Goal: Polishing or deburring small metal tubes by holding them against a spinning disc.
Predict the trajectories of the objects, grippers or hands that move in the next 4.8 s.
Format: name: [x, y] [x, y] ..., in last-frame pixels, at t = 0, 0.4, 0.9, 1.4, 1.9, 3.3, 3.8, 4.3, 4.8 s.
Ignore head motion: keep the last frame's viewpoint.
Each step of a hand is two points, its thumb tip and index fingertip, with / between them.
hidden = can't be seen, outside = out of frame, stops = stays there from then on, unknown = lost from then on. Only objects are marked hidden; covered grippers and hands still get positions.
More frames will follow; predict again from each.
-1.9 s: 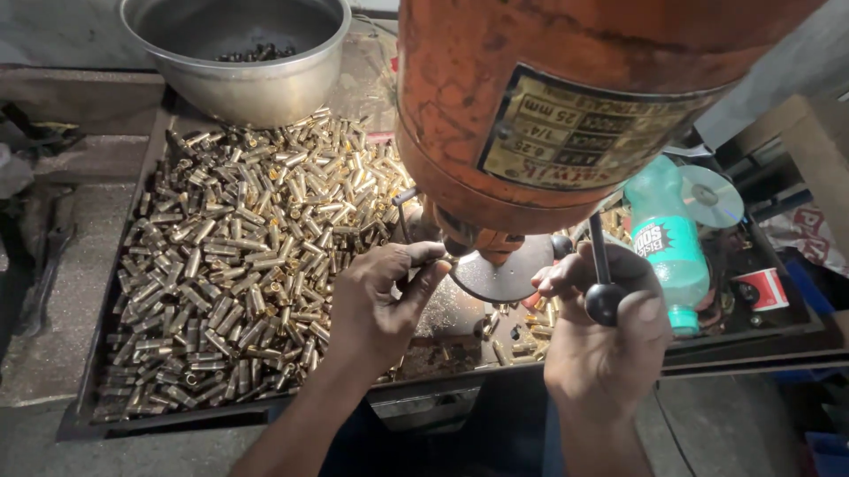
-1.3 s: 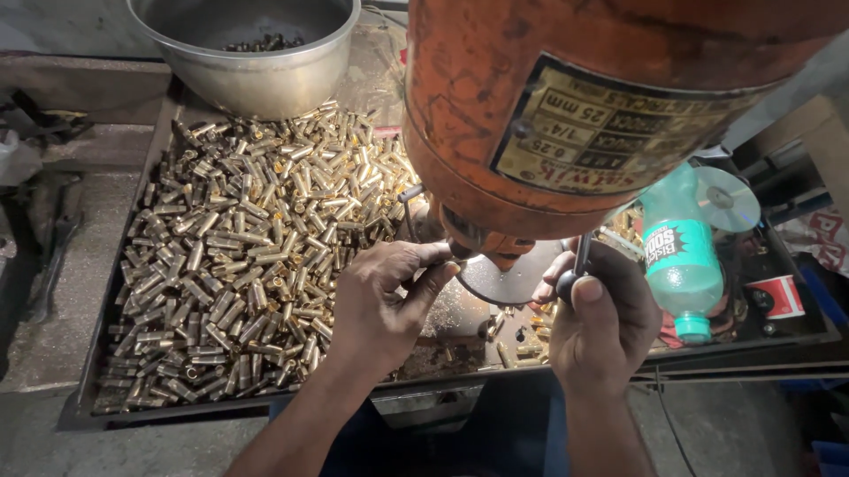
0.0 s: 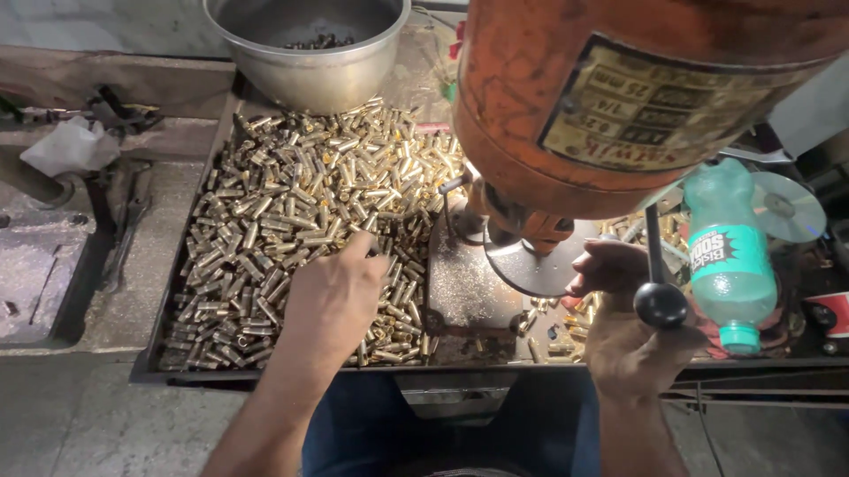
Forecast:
drill press feed lever with black ball knob: [659, 295] [662, 301] [659, 300] [617, 278] [652, 296] [657, 293] [656, 298] [637, 293] [613, 276]
left hand: [379, 272]/[381, 261] [440, 265]/[441, 249] [489, 264]/[484, 245] [491, 265]/[485, 245] [491, 258]/[486, 240] [395, 304]/[383, 291] [456, 261]/[478, 239] [482, 259]/[478, 238] [484, 262]/[482, 241]
right hand: [716, 351]/[605, 256] [716, 341]/[604, 250] [721, 349]/[602, 244] [628, 287]/[607, 243] [682, 309]/[608, 237] [716, 342]/[601, 239] [714, 346]/[601, 242] [681, 317]/[603, 239] [625, 286]/[615, 237]

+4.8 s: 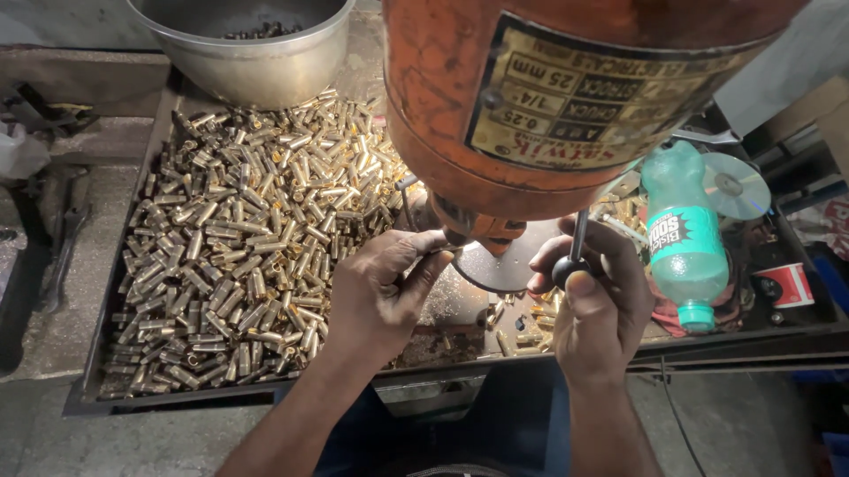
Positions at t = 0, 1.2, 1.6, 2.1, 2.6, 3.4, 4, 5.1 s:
drill press feed lever with black ball knob: [572, 265] [612, 276] [613, 277] [611, 277] [612, 280] [582, 275] [574, 268] [615, 281]
small brass tube: hidden hidden hidden hidden [422, 266] [453, 247] [453, 249] hidden
left hand: [445, 259]/[442, 238] [368, 318]/[370, 301] [374, 314]/[359, 317] [374, 318]/[364, 303] [412, 280]/[423, 259] [447, 254]/[439, 238] [448, 258]/[440, 237] [388, 276]/[390, 270]
right hand: [583, 275]/[573, 225] [660, 326]/[560, 224] [660, 326]/[560, 224] [659, 322]/[560, 224] [657, 321]/[560, 228] [605, 292]/[565, 227] [587, 286]/[563, 237] [671, 326]/[566, 226]

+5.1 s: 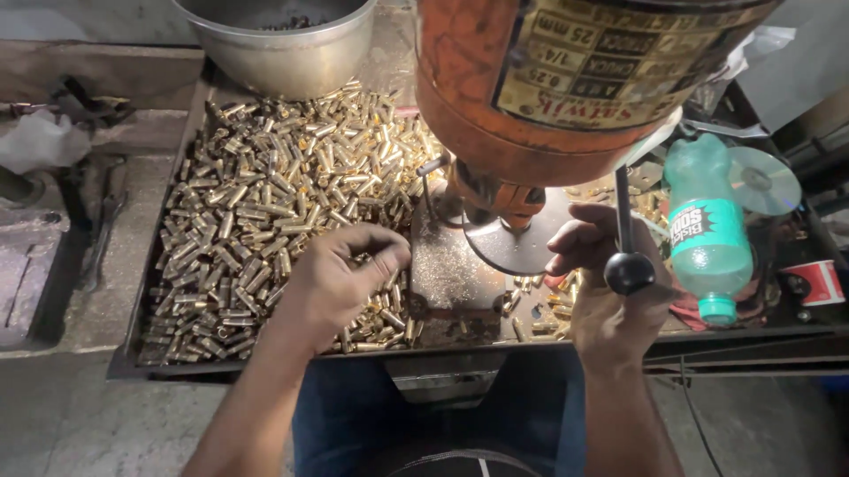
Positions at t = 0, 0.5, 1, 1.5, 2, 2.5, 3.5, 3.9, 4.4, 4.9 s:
drill press feed lever with black ball knob: [627, 264] [624, 264] [628, 265] [626, 267] [606, 263] [585, 250] [627, 261] [624, 262] [626, 264] [604, 262]
small brass tube: hidden hidden [428, 237] [459, 230] [466, 232] [468, 233] hidden hidden hidden hidden
small brass tube: hidden hidden hidden hidden hidden hidden hidden hidden [448, 234] [468, 230]
left hand: [405, 257]/[406, 252] [403, 304]/[386, 298] [411, 240]/[429, 230] [447, 230]/[451, 221] [462, 237]/[454, 221] [463, 240]/[455, 223] [382, 320]/[398, 303] [374, 325]/[385, 320] [443, 244]/[437, 230] [462, 237]/[456, 221]
right hand: [680, 305]/[580, 212] [671, 293]/[582, 211] [673, 302]/[583, 214] [675, 309]/[581, 217] [635, 281]/[583, 215] [594, 262]/[580, 219] [676, 302]/[577, 218] [674, 298]/[579, 212] [675, 297]/[579, 215] [632, 278]/[585, 216]

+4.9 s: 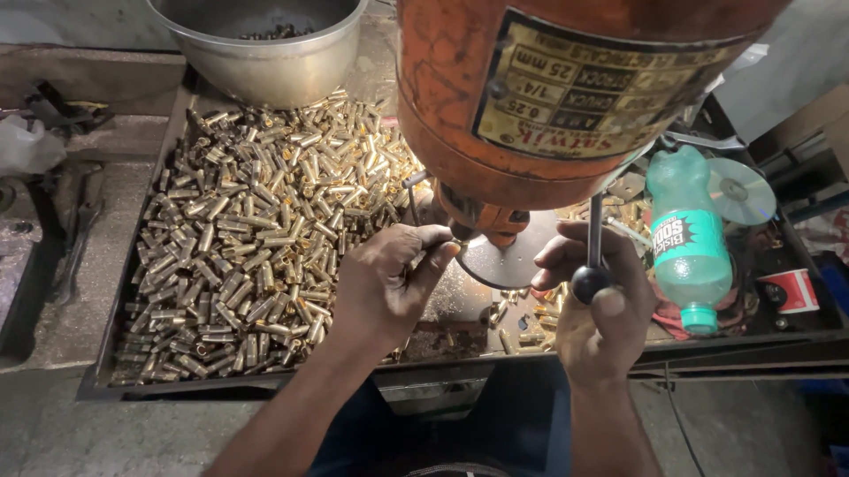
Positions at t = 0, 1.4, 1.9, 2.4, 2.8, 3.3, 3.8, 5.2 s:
drill press feed lever with black ball knob: [592, 276] [611, 274] [611, 276] [613, 278] [613, 275] [612, 276] [611, 280] [577, 244]
small brass tube: hidden hidden hidden hidden hidden hidden [443, 236] [454, 251]
left hand: [452, 251]/[446, 235] [397, 271]/[402, 268] [379, 336]/[383, 336] [365, 320]/[372, 321] [374, 318]/[377, 322] [407, 307]/[401, 279] [438, 244]/[432, 225] [449, 256]/[441, 238]
right hand: [619, 293]/[573, 229] [659, 313]/[570, 225] [660, 317]/[570, 224] [662, 318]/[572, 230] [658, 322]/[570, 228] [662, 318]/[570, 226] [686, 262]/[581, 190] [547, 249]/[563, 207]

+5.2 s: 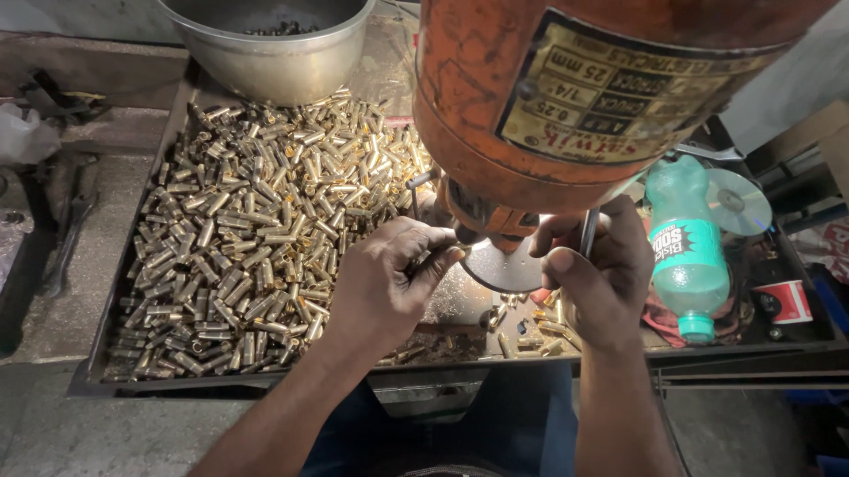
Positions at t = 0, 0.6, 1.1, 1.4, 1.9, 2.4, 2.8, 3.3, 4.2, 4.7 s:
drill press feed lever with black ball knob: [586, 245] [616, 284] [624, 281] [624, 282] [619, 284] [625, 291] [598, 278] [584, 242] [625, 287] [624, 289]
left hand: [457, 254]/[448, 236] [454, 255]/[451, 236] [348, 217]/[355, 218] [364, 238]/[367, 244] [362, 279]/[346, 280] [452, 257]/[451, 238] [460, 257]/[452, 239] [458, 258]/[453, 240] [382, 259]/[382, 239] [349, 258]/[355, 269]
right hand: [556, 250]/[573, 208] [683, 317]/[564, 207] [711, 314]/[558, 217] [712, 313]/[557, 216] [707, 325]/[556, 224] [692, 317]/[551, 228] [605, 288]/[566, 214] [574, 270]/[559, 208] [704, 328]/[563, 209] [708, 329]/[562, 214]

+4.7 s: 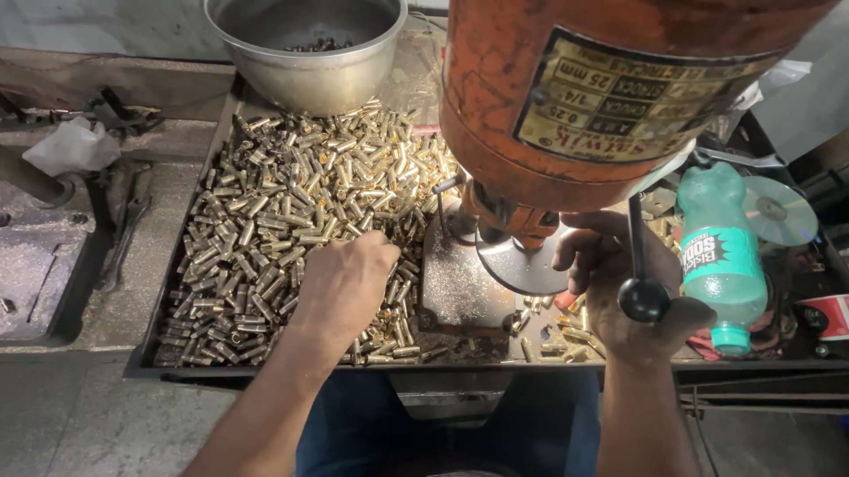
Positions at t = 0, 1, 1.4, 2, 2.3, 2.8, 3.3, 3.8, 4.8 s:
drill press feed lever with black ball knob: [642, 290] [638, 288] [635, 291] [595, 272] [618, 287] [640, 289] [647, 286] [649, 296] [643, 293]
left hand: [374, 258]/[379, 269] [459, 258]/[456, 248] [473, 259]/[467, 238] [471, 257]/[466, 240] [472, 262]/[467, 244] [463, 250]/[465, 230] outside [361, 170]/[358, 158] [482, 255]/[475, 237]
right hand: [724, 328]/[582, 217] [718, 320]/[578, 218] [714, 329]/[579, 217] [609, 277]/[585, 224] [650, 285]/[586, 223] [718, 326]/[585, 220] [732, 312]/[588, 219] [730, 308]/[588, 231] [703, 325]/[586, 224]

